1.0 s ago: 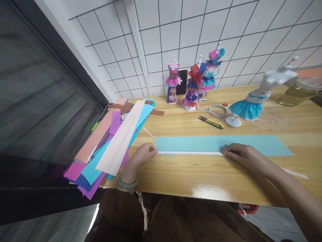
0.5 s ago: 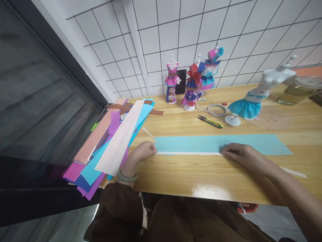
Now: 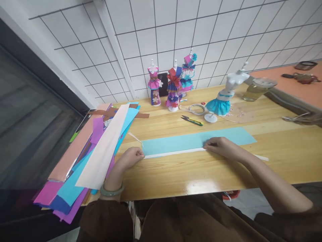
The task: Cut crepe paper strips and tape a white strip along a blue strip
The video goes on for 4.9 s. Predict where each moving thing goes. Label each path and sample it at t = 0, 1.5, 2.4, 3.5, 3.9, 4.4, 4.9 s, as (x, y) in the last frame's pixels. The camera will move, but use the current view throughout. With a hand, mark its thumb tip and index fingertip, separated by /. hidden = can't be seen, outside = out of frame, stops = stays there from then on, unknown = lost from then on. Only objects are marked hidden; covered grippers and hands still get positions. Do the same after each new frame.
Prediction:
narrow white crepe paper strip: (196, 150) (210, 149) (211, 147) (207, 148) (210, 148) (203, 150) (198, 153)
left hand: (144, 156)/(143, 158) (206, 163)/(204, 154) (215, 166)/(210, 155) (218, 167)/(209, 154) (214, 165)/(210, 152) (202, 177)/(191, 154) (164, 175)/(156, 157)
right hand: (207, 148)/(207, 150) (206, 148)/(208, 150) (254, 139)/(249, 139) (254, 138)/(253, 134) (214, 166)/(210, 148) (213, 167)/(208, 150) (212, 166)/(207, 150)

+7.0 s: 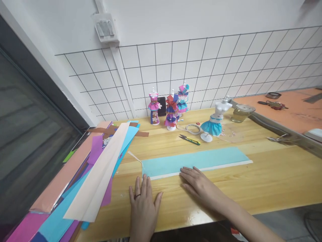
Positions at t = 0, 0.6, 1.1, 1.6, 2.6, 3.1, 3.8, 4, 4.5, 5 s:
narrow white crepe paper strip: (201, 169) (201, 169) (201, 169) (201, 169) (201, 169) (206, 180) (209, 178) (213, 177) (198, 164) (170, 170)
roll of white double-sided tape: (193, 129) (193, 129) (192, 128) (190, 148) (190, 184) (193, 185) (198, 195) (198, 197) (198, 195) (197, 194)
left hand: (158, 192)/(150, 178) (157, 192)/(150, 178) (157, 193)/(149, 177) (154, 194)/(148, 178) (158, 191)/(164, 192) (153, 188)/(155, 180) (167, 181)/(166, 183) (167, 182)/(167, 184) (151, 164)/(151, 167) (124, 162)/(125, 157)
right hand: (185, 185)/(179, 176) (188, 141)/(186, 140) (185, 133)/(185, 128) (194, 164)/(188, 157) (186, 195)/(178, 185) (191, 199)/(178, 190) (196, 212)/(186, 206) (195, 212)/(186, 206) (193, 210)/(186, 204) (193, 209)/(185, 202)

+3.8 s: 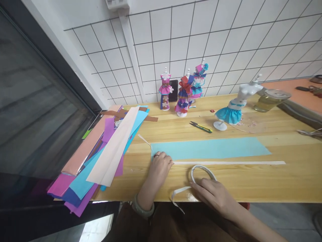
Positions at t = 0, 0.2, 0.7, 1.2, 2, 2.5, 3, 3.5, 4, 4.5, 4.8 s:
narrow white crepe paper strip: (219, 163) (223, 163) (207, 149) (176, 153) (170, 142) (167, 142) (173, 137) (166, 139) stops
roll of white double-sided tape: (204, 177) (204, 179) (206, 176) (206, 175) (205, 176) (204, 176) (205, 176) (206, 168) (205, 170) (203, 170) (202, 171)
left hand: (173, 163)/(172, 164) (173, 164)/(173, 165) (159, 146)/(159, 148) (134, 142)/(134, 138) (165, 140)/(166, 141) (180, 149)/(182, 148) (173, 134)/(173, 126) (179, 183)/(172, 172) (166, 176)/(170, 178) (168, 175)/(173, 169) (167, 174)/(170, 176)
right hand: (200, 191)/(191, 185) (199, 191)/(191, 185) (197, 189)/(191, 183) (197, 188)/(190, 182) (197, 188)/(188, 182) (196, 187)/(188, 181) (197, 186)/(190, 179) (200, 178)/(193, 169) (200, 179)/(194, 170) (199, 179)/(193, 170) (200, 180)/(192, 170)

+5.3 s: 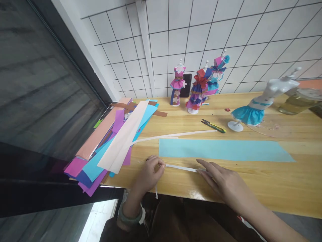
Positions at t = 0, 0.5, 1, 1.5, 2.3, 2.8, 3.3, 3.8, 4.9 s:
roll of white double-sided tape: (214, 175) (212, 165) (211, 168) stops
left hand: (163, 165)/(164, 169) (156, 154)/(155, 157) (159, 154)/(155, 156) (158, 154)/(154, 156) (159, 155)/(158, 149) (157, 154)/(159, 145) stops
right hand: (204, 174)/(198, 161) (194, 155)/(198, 160) (194, 157)/(199, 162) (194, 157)/(200, 160) (193, 159)/(201, 160) (191, 159)/(200, 159) (191, 158)/(201, 159) (194, 155)/(201, 158) (194, 156)/(200, 158)

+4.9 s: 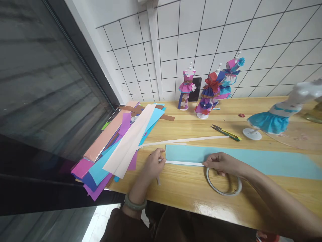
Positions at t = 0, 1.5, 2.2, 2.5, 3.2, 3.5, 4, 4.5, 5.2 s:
roll of white double-sided tape: (224, 181) (223, 180) (223, 180) (223, 180) (221, 180) (220, 180) (220, 181) (223, 182) (256, 184)
left hand: (164, 159)/(165, 151) (166, 160)/(168, 152) (166, 160)/(168, 152) (165, 160)/(168, 153) (165, 159)/(168, 153) (161, 158)/(162, 150) (201, 176)/(204, 167) stops
right hand: (205, 166)/(212, 168) (204, 167)/(211, 169) (202, 165)/(213, 168) (203, 165)/(212, 168) (203, 164)/(210, 168) (204, 165)/(211, 168) (203, 164)/(210, 168) (210, 163)/(211, 166) (235, 166)/(238, 172)

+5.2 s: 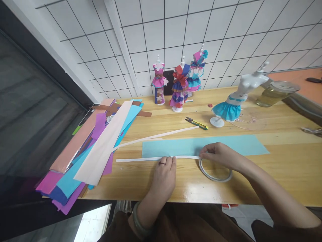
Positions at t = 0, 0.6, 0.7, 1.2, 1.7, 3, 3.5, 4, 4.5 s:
roll of white double-sided tape: (215, 168) (217, 164) (216, 165) (215, 166) (215, 166) (214, 167) (216, 168) (224, 170) (244, 167)
left hand: (172, 169)/(176, 158) (180, 170)/(178, 157) (180, 170)/(178, 157) (182, 170)/(180, 157) (185, 170)/(183, 157) (187, 167)/(186, 156) (191, 165)/(197, 156) (190, 164)/(197, 156) (189, 165)/(197, 157)
right hand: (200, 155)/(203, 159) (199, 154)/(203, 156) (200, 155)/(202, 156) (199, 155)/(203, 159) (200, 155)/(203, 159) (202, 156)/(202, 156) (202, 158)/(203, 159) (208, 158)/(207, 158) (226, 154)/(230, 158)

